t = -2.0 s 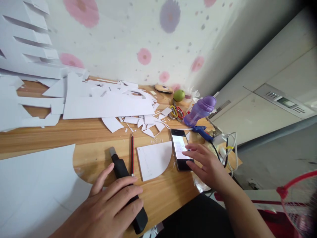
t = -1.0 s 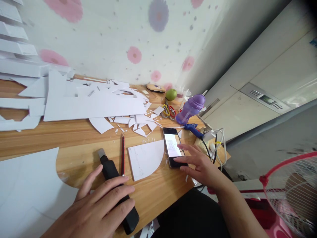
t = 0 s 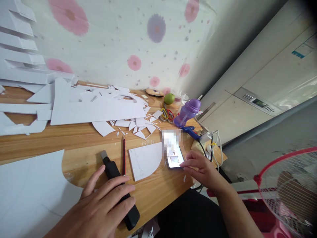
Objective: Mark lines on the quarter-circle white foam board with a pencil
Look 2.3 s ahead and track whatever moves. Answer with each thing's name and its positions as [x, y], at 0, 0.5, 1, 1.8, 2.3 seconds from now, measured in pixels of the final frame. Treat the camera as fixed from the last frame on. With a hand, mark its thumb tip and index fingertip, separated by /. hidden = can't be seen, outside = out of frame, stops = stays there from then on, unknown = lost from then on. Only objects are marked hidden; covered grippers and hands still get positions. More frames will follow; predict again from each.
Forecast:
right hand: [184, 167]/[179, 167] [185, 156]/[178, 152] [182, 153]/[175, 146] [187, 150]/[183, 147] [180, 157]/[174, 152]

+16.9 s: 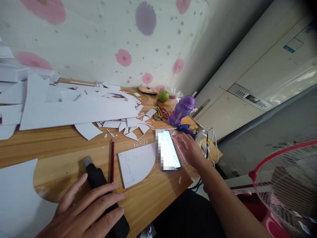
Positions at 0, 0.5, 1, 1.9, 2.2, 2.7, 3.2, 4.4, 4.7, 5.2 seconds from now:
right hand: [179, 144]/[174, 141] [180, 143]/[175, 143] [178, 145]/[176, 148] [183, 151]/[180, 154] [183, 151]/[179, 154] [183, 151]/[179, 155] [183, 151]/[179, 154] [173, 170]/[169, 143] [173, 159]/[170, 143] [175, 143]/[171, 143]

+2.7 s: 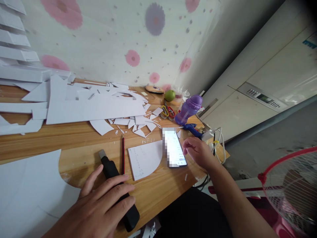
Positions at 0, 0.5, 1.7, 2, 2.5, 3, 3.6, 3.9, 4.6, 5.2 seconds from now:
left hand: [117, 213]/[138, 205] [113, 213]/[137, 204] [115, 215]/[137, 205] [119, 214]/[136, 207] [117, 218]/[136, 206] [115, 215]/[134, 207] [114, 219]/[135, 206] [113, 218]/[135, 207] [114, 215]/[136, 205] [116, 213]/[137, 205]
right hand: [189, 149]/[186, 152] [189, 149]/[186, 152] [179, 167]/[176, 141] [180, 157]/[177, 141] [182, 141]/[178, 141] [186, 140]/[181, 138] [181, 142]/[175, 143] [183, 144]/[177, 142] [182, 150]/[176, 149] [186, 146]/[180, 146]

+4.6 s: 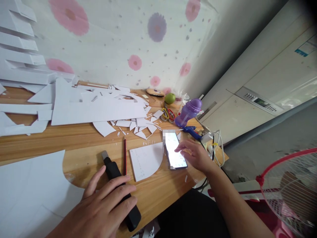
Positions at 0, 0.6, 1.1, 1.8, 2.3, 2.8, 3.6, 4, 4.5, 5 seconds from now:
left hand: [116, 214]/[138, 205] [119, 213]/[139, 205] [119, 213]/[140, 206] [128, 215]/[141, 206] [129, 216]/[141, 205] [128, 216]/[140, 205] [125, 214]/[141, 206] [124, 215]/[140, 206] [122, 220]/[139, 206] [125, 230]/[140, 210]
right hand: [183, 152]/[177, 151] [186, 148]/[181, 148] [187, 152]/[181, 154] [185, 157]/[180, 161] [188, 147]/[182, 142] [186, 147]/[179, 142] [190, 149]/[185, 153] [186, 149]/[183, 152] [170, 146]/[165, 148] [156, 152]/[147, 151]

